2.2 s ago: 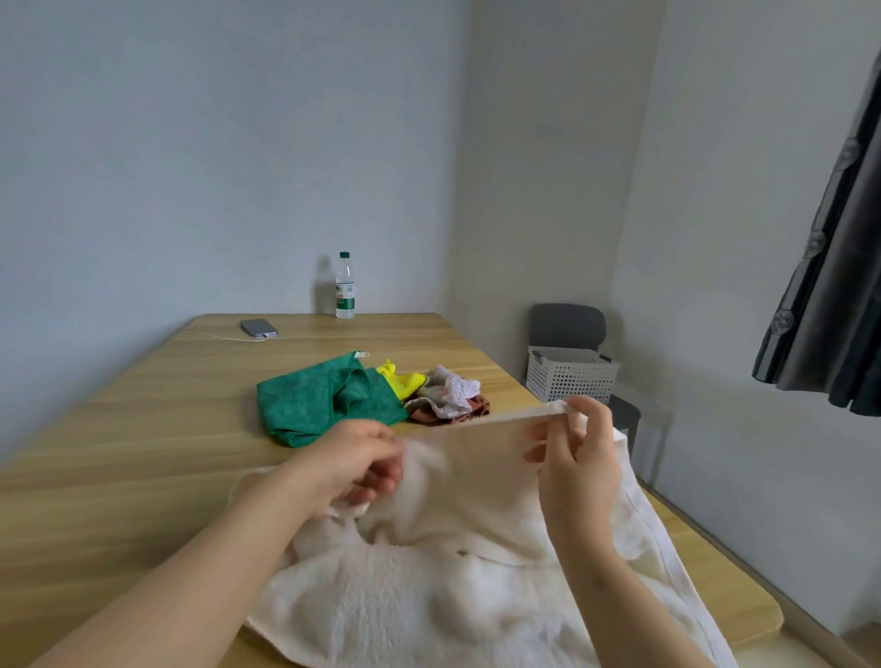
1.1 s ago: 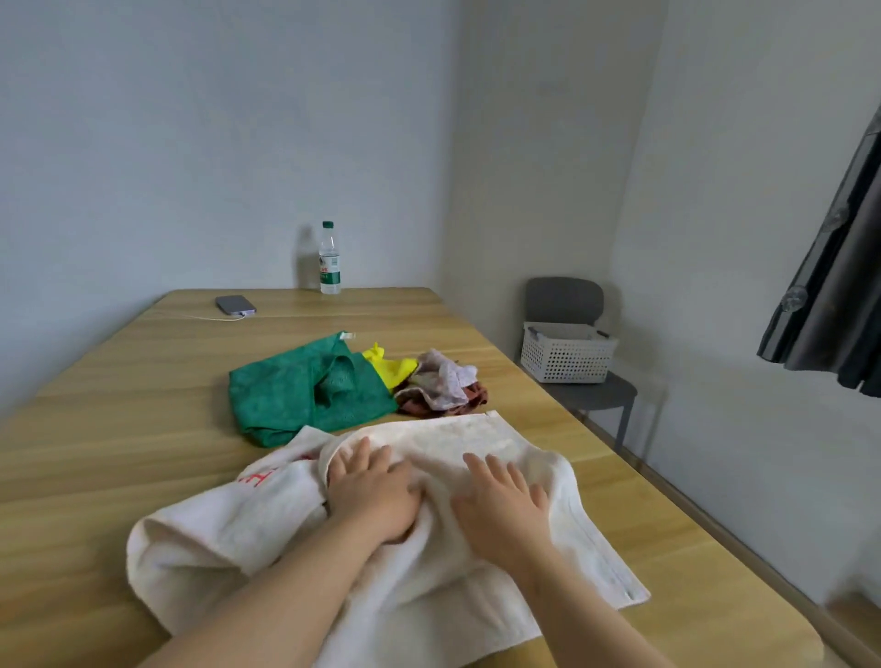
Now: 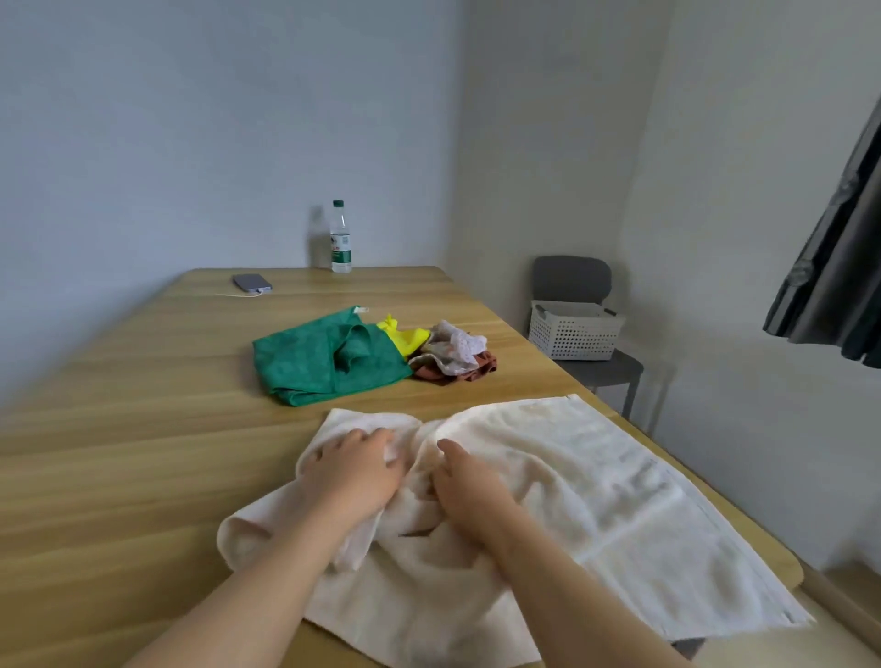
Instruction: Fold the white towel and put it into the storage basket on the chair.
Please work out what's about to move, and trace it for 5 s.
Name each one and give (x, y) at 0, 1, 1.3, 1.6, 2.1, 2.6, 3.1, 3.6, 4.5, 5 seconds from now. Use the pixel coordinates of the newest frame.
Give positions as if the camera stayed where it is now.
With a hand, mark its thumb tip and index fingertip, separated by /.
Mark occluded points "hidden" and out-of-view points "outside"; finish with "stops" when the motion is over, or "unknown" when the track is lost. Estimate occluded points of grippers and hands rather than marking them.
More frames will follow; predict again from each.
white towel with red lettering: (496, 523) (455, 531) (434, 521) (416, 497) (441, 513) (435, 512) (430, 529) (437, 530) (525, 523) (491, 510)
left hand: (395, 442)/(394, 428) (300, 443)/(312, 454) (281, 462)/(296, 458) (267, 409)/(267, 403) (291, 454)/(277, 414) (277, 449)/(290, 436) (233, 491)/(239, 466) (221, 475)/(206, 466) (445, 376)/(451, 352) (414, 461)/(428, 447)
right hand: (444, 465)/(433, 441) (422, 440)/(400, 420) (423, 434)/(419, 442) (454, 389)/(456, 367) (409, 443)/(407, 434) (372, 461)/(381, 430) (381, 472)/(384, 444) (367, 455)/(372, 447) (525, 445)/(544, 452) (498, 503)/(507, 512)

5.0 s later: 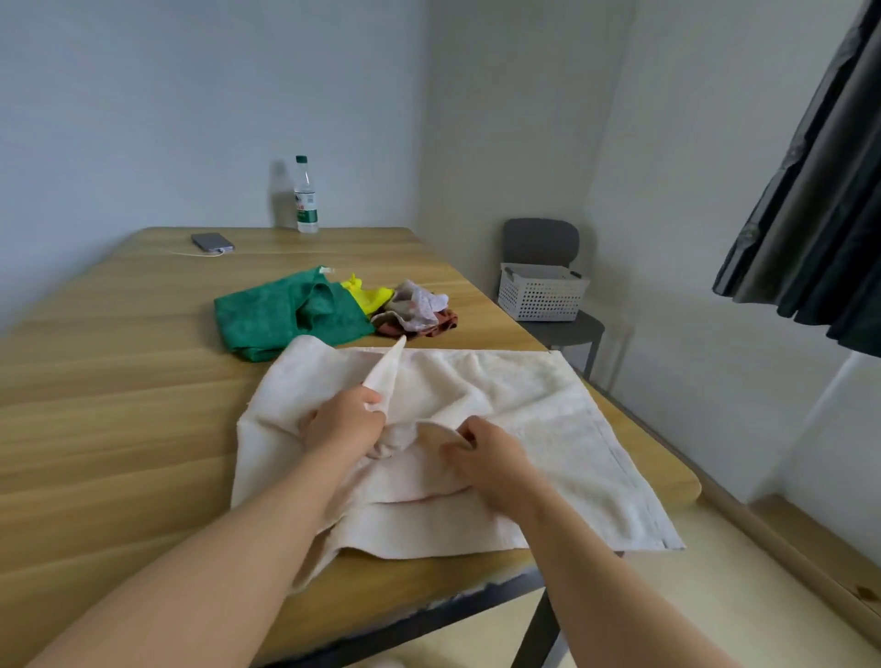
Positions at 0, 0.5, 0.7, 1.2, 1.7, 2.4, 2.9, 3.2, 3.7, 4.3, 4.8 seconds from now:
white towel with red lettering: (440, 448) (356, 457) (376, 450) (391, 455) (410, 461) (399, 451) (400, 453) (408, 452) (393, 443) (429, 449) (423, 446)
left hand: (371, 407)/(386, 395) (295, 347)/(311, 320) (385, 299)/(401, 284) (495, 397)/(485, 372) (417, 360)/(439, 364) (450, 333)/(455, 342) (471, 354)/(474, 344) (473, 364)/(478, 350) (446, 416)/(455, 399) (318, 453)/(334, 456) (292, 447)/(313, 429)
right hand: (445, 440)/(453, 447) (346, 410)/(361, 420) (424, 380)/(433, 389) (531, 449)/(537, 449) (504, 401)/(512, 388) (495, 410)/(503, 423) (506, 411)/(505, 424) (522, 376)/(519, 393) (478, 434)/(477, 419) (335, 467)/(338, 462) (295, 553)/(278, 548)

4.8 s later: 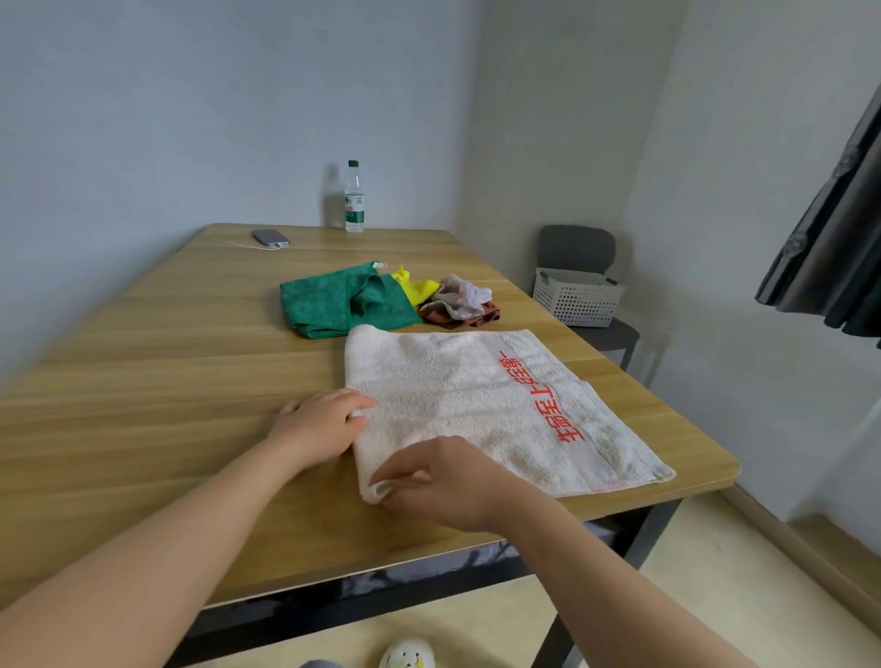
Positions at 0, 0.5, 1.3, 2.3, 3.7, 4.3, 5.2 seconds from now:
white towel with red lettering: (482, 410) (470, 420) (474, 426) (473, 425) (470, 406) (454, 374) (440, 387)
left hand: (362, 408)/(378, 396) (400, 447)/(406, 417) (438, 434)/(427, 404) (415, 441)/(413, 407) (320, 350)/(325, 341) (368, 308)/(348, 310) (361, 347)/(370, 333)
right hand: (380, 482)/(363, 480) (515, 431)/(512, 423) (585, 437)/(596, 437) (651, 434)/(665, 439) (633, 377)/(627, 376) (561, 313)/(578, 300) (553, 360)/(536, 358)

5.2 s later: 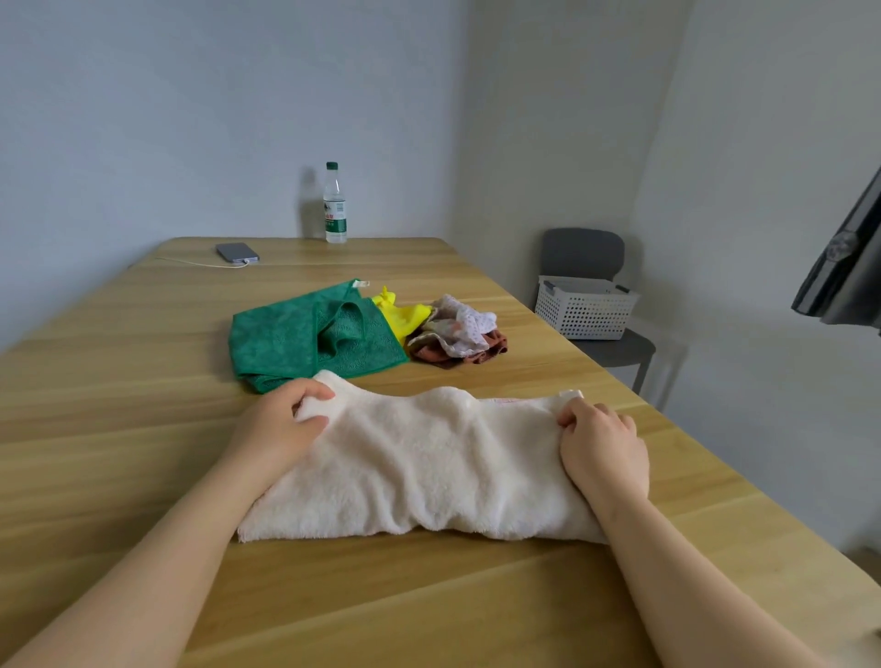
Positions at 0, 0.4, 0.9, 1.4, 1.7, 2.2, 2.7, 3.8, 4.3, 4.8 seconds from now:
white towel with red lettering: (434, 464) (443, 458) (457, 404) (508, 234) (512, 270) (433, 357) (538, 83) (490, 476) (474, 488) (485, 508)
left hand: (324, 411)/(335, 392) (412, 354)/(388, 330) (431, 231)/(412, 144) outside outside outside outside (424, 387)/(428, 389) (396, 419)/(404, 376) (409, 468)/(410, 410)
right hand: (586, 420)/(561, 414) (442, 384)/(462, 303) (451, 191)/(491, 162) outside outside outside/(713, 21) outside (584, 369)/(583, 372) (562, 414)/(556, 401) (571, 457)/(553, 404)

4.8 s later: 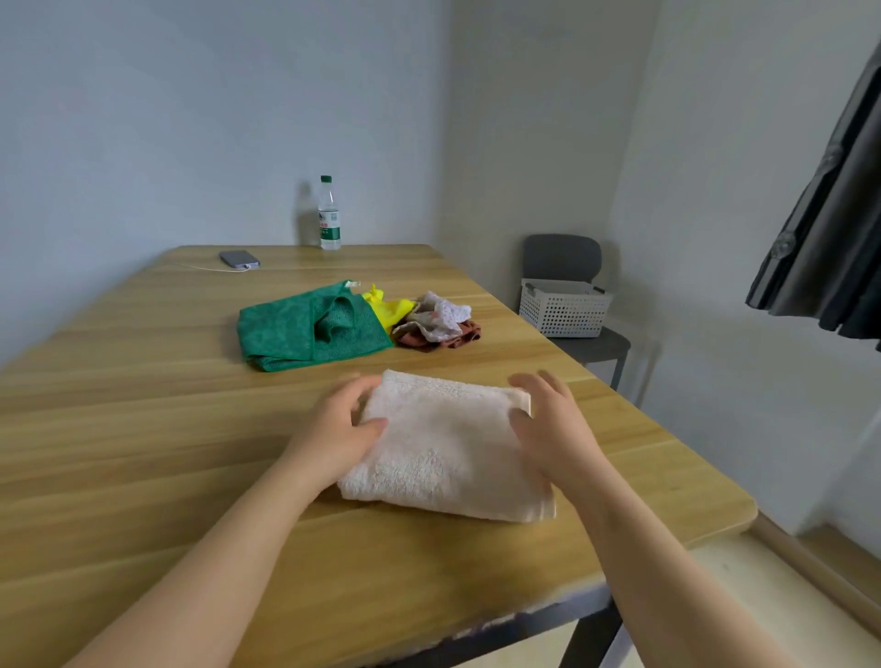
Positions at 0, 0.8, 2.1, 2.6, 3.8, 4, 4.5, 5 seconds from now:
white towel with red lettering: (447, 445) (448, 449) (506, 400) (626, 387) (643, 263) (623, 259) (572, 270) (555, 296)
left hand: (387, 414)/(389, 372) (436, 426)/(430, 398) (478, 397)/(461, 373) (594, 368)/(578, 352) (621, 257)/(611, 255) (603, 253)/(597, 251) (554, 265)/(544, 263) (545, 291)/(531, 288)
right hand: (514, 404)/(503, 366) (473, 427)/(511, 403) (536, 384)/(562, 391) (654, 379)/(663, 394) (662, 262)/(657, 265) (640, 259)/(636, 263) (586, 271)/(584, 271) (568, 298)/(567, 305)

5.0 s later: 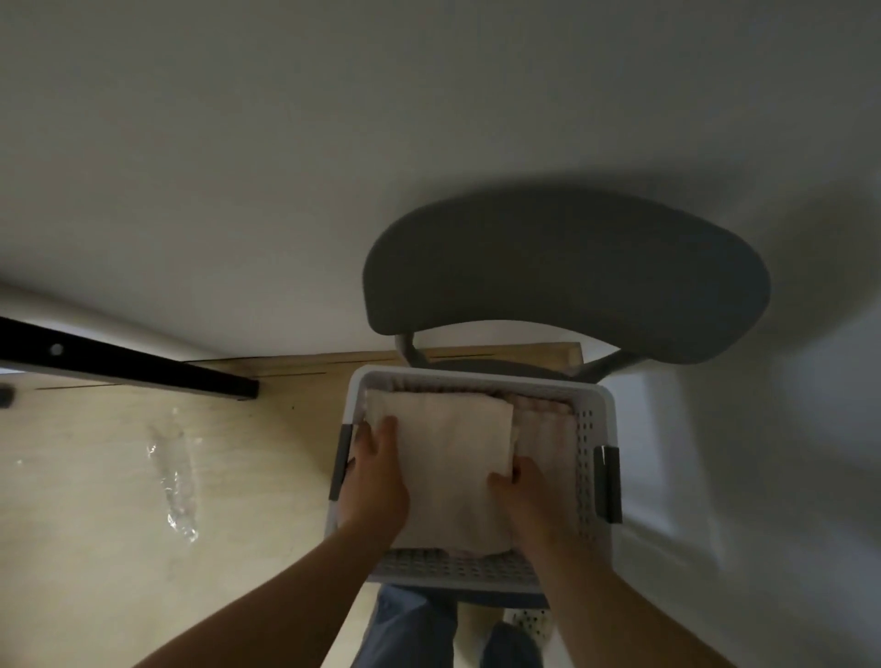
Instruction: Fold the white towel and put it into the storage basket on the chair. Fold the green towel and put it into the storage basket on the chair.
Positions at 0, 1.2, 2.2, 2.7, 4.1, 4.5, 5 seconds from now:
white towel with red lettering: (440, 470) (428, 484) (428, 484) (428, 484) hidden hidden hidden
left hand: (403, 462)/(384, 407) outside unknown
right hand: (490, 469)/(493, 460) outside unknown

